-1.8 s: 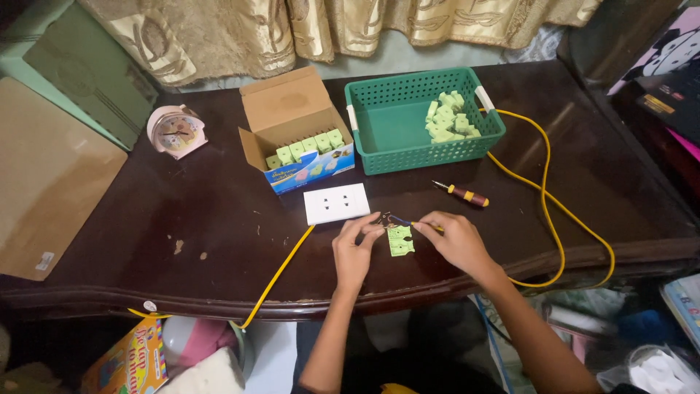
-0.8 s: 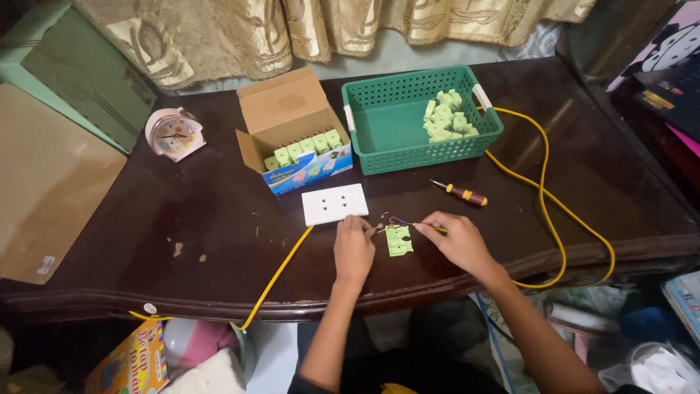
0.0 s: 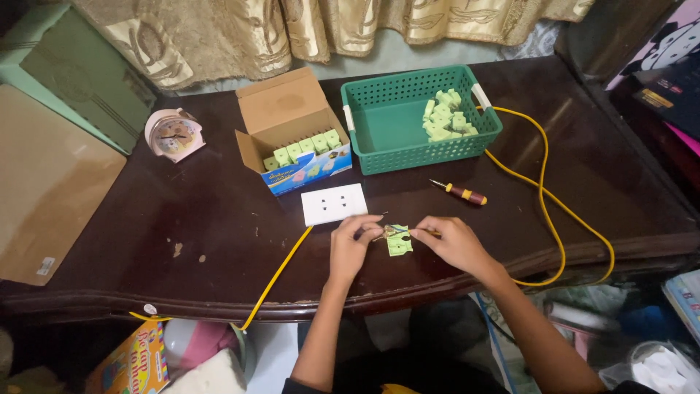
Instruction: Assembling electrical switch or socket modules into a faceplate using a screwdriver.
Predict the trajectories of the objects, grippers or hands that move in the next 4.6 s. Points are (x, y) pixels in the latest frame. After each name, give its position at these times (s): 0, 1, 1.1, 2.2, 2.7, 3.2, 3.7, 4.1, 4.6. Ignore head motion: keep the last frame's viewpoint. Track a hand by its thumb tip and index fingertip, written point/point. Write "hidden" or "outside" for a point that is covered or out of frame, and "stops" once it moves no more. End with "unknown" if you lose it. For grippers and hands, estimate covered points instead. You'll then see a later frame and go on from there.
light green plug cover half: (399, 247) (399, 247) (399, 247) (399, 247) (399, 247) (395, 246) (395, 250) (403, 228) (401, 228)
left hand: (381, 229)/(381, 219) (376, 232)/(386, 234) (377, 232)/(385, 234) (388, 236)/(390, 234) (399, 237)/(403, 225) (397, 258)/(392, 240) (392, 261)/(390, 246) (398, 238)/(400, 228) (396, 238)/(400, 230)

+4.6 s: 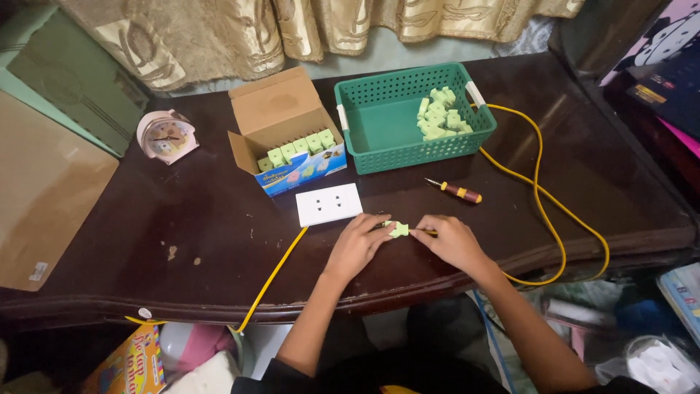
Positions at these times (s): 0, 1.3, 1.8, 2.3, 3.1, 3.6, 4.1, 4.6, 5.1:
light green plug body: (397, 231) (396, 224) (400, 212) (386, 219) (383, 208) (367, 205) (367, 209) (368, 209) (373, 213)
light green plug cover half: (397, 228) (396, 221) (400, 210) (386, 218) (383, 207) (367, 204) (367, 208) (368, 208) (373, 212)
left hand: (392, 238)/(396, 229) (381, 230)/(374, 212) (377, 232)/(375, 235) (384, 224)/(379, 228) (392, 226)/(383, 211) (371, 211)/(366, 205) (368, 216)/(365, 209) (371, 218)/(368, 209) (372, 219)/(376, 212)
right hand: (413, 235)/(416, 234) (403, 225)/(402, 222) (408, 214)/(406, 212) (393, 218)/(389, 218) (394, 212)/(386, 207) (391, 215)/(385, 200) (385, 216)/(387, 215) (378, 218)/(380, 215) (377, 217)/(382, 203)

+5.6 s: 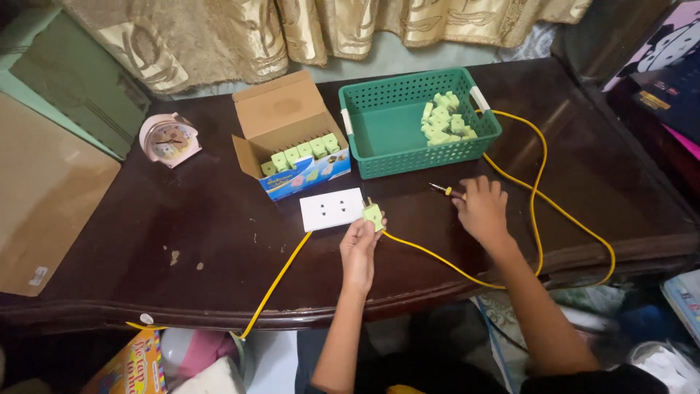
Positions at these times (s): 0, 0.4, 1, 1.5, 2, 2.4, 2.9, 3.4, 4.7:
maroon and yellow screwdriver: (456, 194) (409, 219) (400, 225) (405, 224) (406, 226) (409, 227) stops
right hand: (455, 201)/(464, 185) (406, 224)/(403, 204) (398, 224)/(400, 225) (400, 220)/(407, 228) (398, 231)/(403, 227) (392, 239)/(404, 216) (404, 215)/(412, 233) (402, 228)/(408, 228) (396, 242)/(406, 231)

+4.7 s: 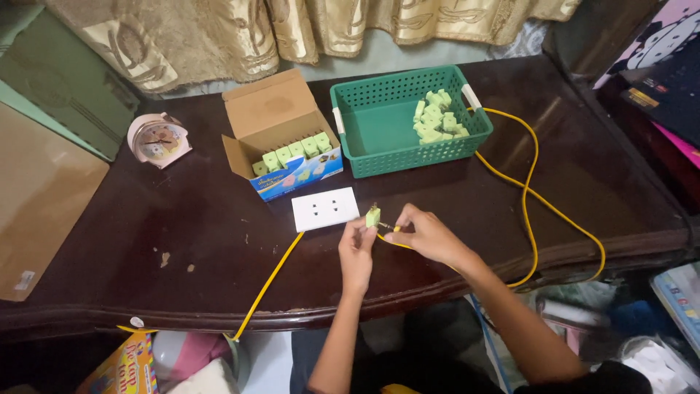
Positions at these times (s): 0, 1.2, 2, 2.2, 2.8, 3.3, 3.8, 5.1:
light green plug body: (373, 217) (373, 217) (369, 217) (367, 212) (360, 194) (339, 196) stops
light green plug cover half: (373, 216) (373, 216) (369, 216) (367, 211) (359, 192) (339, 196) stops
yellow plug cable: (525, 187) (525, 187) (523, 185) (523, 186) (509, 178) (502, 171) (501, 172) (501, 180)
maroon and yellow screwdriver: (402, 230) (403, 233) (435, 197) (445, 204) stops
left hand: (373, 227)/(373, 220) (372, 228)/(373, 219) (372, 222)/(364, 209) (373, 221)/(355, 196) (355, 221)/(300, 192) (351, 220)/(303, 194) (346, 222)/(303, 194) (343, 223)/(305, 197)
right hand: (389, 240)/(399, 229) (390, 235)/(397, 235) (423, 202)/(431, 191) (385, 234)/(375, 250) (352, 198)/(355, 189) (332, 206)/(338, 194) stops

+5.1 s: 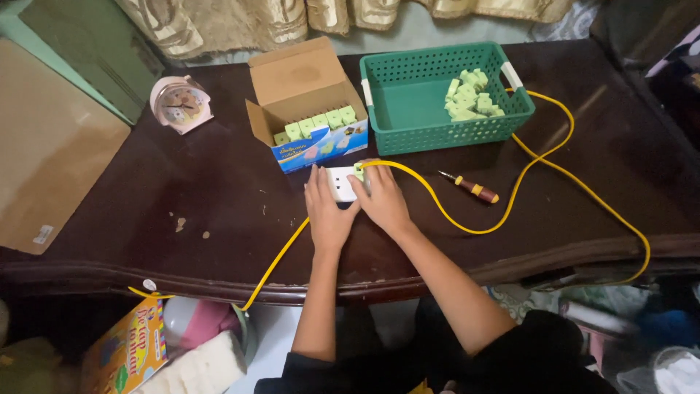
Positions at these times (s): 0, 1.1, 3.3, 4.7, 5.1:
left hand: (361, 197)/(323, 167) (360, 197)/(324, 168) outside/(71, 21) (366, 197)/(323, 169) (366, 197)/(322, 169)

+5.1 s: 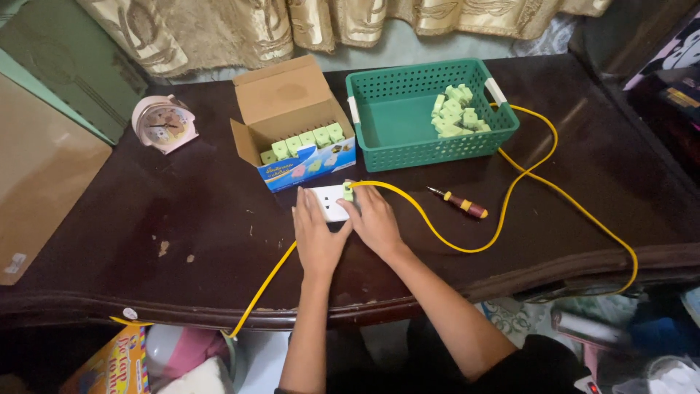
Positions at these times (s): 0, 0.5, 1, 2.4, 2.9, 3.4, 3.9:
left hand: (352, 219)/(308, 191) (353, 219)/(308, 190) (353, 219)/(308, 191) (350, 220)/(307, 190) (347, 222)/(310, 192) (240, 80)/(206, 71) (106, 189)/(111, 218)

